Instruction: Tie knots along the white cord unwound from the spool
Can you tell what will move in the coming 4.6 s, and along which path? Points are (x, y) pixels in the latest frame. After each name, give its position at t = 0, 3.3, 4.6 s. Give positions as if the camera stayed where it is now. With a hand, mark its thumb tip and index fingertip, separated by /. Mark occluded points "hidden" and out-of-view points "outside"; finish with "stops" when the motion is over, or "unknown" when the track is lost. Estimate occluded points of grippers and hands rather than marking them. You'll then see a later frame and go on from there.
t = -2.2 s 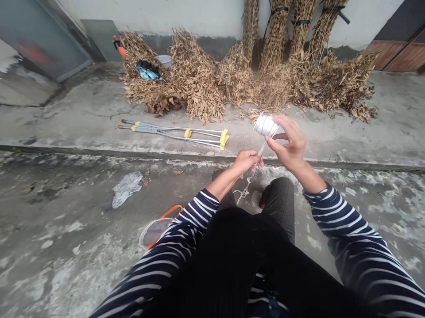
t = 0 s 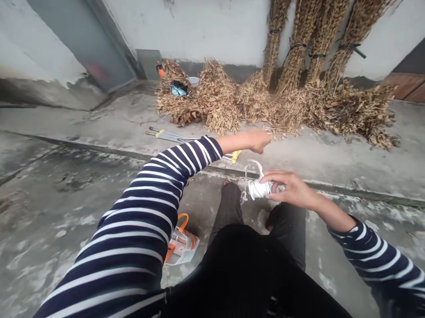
spool of white cord: (262, 188) (286, 165) (289, 148)
loose length of white cord: (251, 168) (258, 195) (257, 186)
right hand: (266, 194)/(261, 184) (287, 169)/(287, 160) (293, 147)/(294, 146)

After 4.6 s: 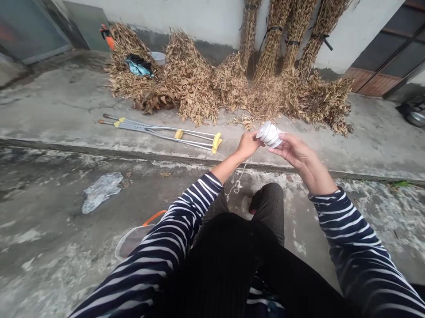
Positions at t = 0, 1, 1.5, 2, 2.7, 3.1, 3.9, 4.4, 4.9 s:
spool of white cord: (270, 135) (273, 137) (271, 138) (270, 138) (269, 139) (269, 139) (262, 140) (257, 145) (259, 143)
left hand: (265, 141)/(266, 141) (271, 141)/(269, 146) (269, 140)/(267, 145) (262, 142)/(265, 142) (259, 143)/(260, 144) (252, 143)/(256, 148) (255, 159)/(259, 162) stops
right hand: (274, 134)/(274, 134) (278, 135)/(275, 134) (276, 136)/(274, 134) (276, 137)/(273, 135) (275, 137)/(272, 135) (276, 137)/(272, 135) (264, 143)/(267, 137) (257, 153)/(262, 142) (258, 152)/(264, 141)

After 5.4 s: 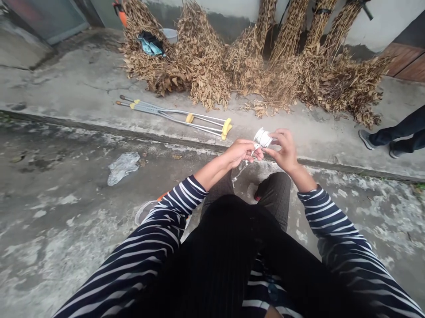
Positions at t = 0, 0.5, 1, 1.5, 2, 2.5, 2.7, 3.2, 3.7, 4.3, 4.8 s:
spool of white cord: (264, 139) (258, 143) (286, 105) (295, 104) (273, 148) (265, 157) (264, 157) (278, 136) (304, 135) (289, 144) (289, 143)
loose length of white cord: (242, 168) (242, 169) (249, 163) (261, 160) (252, 157) (243, 158) (244, 158) (254, 171) (249, 162) (259, 165) (248, 167)
left hand: (255, 150)/(259, 152) (254, 146)/(258, 151) (272, 140)/(275, 146) (290, 134)/(290, 142) (272, 130)/(270, 137) (269, 141)/(266, 138) (268, 142)/(266, 142) (272, 147)/(273, 142) (255, 159)/(254, 160) (270, 151)/(270, 153) (268, 151)/(263, 159)
right hand: (263, 149)/(267, 136) (263, 150)/(259, 142) (292, 117)/(284, 108) (297, 114)/(296, 108) (276, 155)/(273, 146) (270, 164)/(269, 150) (267, 163)/(266, 152) (283, 137)/(281, 131) (309, 139)/(298, 132) (296, 147)/(291, 138) (297, 146)/(289, 135)

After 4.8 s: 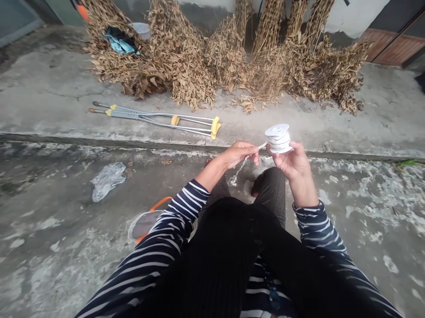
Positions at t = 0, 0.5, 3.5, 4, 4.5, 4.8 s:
spool of white cord: (279, 139) (283, 133) hidden hidden outside (304, 55)
loose length of white cord: (240, 168) (254, 144) (277, 142) (272, 139) (266, 136) (282, 148)
left hand: (259, 149)/(255, 158) (250, 149)/(247, 155) (256, 162)/(255, 162) unknown
right hand: (287, 142)/(278, 131) (291, 135)/(284, 122) unknown

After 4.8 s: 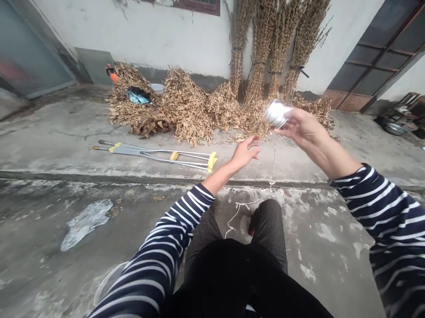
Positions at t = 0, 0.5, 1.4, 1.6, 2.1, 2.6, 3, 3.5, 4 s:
spool of white cord: (278, 115) (264, 142) (262, 145) (259, 147) (258, 150) (261, 146) (262, 149) (254, 159) (251, 167)
loose length of white cord: (272, 181) (242, 195) (245, 194) (244, 194) (242, 196) (243, 199) (244, 201) (245, 203) (244, 206)
left hand: (261, 149)/(260, 137) (267, 150)/(264, 154) (260, 145)/(259, 148) (256, 145)/(258, 144) (256, 149)/(257, 150) unknown
right hand: (280, 117)/(283, 112) (268, 143)/(267, 136) (268, 146)/(263, 140) (266, 147)/(260, 139) (263, 153)/(259, 144) (263, 150)/(263, 141) (263, 151)/(265, 143) (254, 168)/(255, 156) (254, 176)/(252, 166)

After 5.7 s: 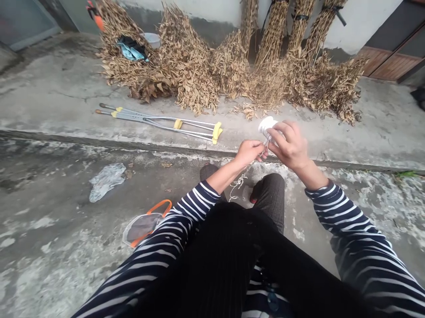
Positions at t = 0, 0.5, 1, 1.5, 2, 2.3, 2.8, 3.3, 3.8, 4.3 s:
spool of white cord: (268, 127) (273, 122) (297, 106) (270, 141) (261, 156) (260, 158) (259, 158) (260, 159) (274, 147) (269, 153)
loose length of white cord: (240, 179) (244, 177) (247, 174) (255, 179) (243, 166) (245, 170) (246, 179) (246, 182) stops
left hand: (264, 148)/(267, 153) (260, 155)/(261, 159) (258, 160)/(264, 163) (265, 157)/(270, 162) (260, 118)/(267, 121) (262, 114)/(267, 118) (254, 138)/(255, 140) unknown
right hand: (269, 140)/(264, 132) (274, 133)/(272, 123) (294, 118)/(295, 107) (272, 147)/(272, 138) (266, 163)/(263, 147) (262, 166)/(263, 144) (261, 166)/(261, 155) (261, 165)/(265, 155) (276, 153)/(278, 142) (273, 158)/(274, 149)

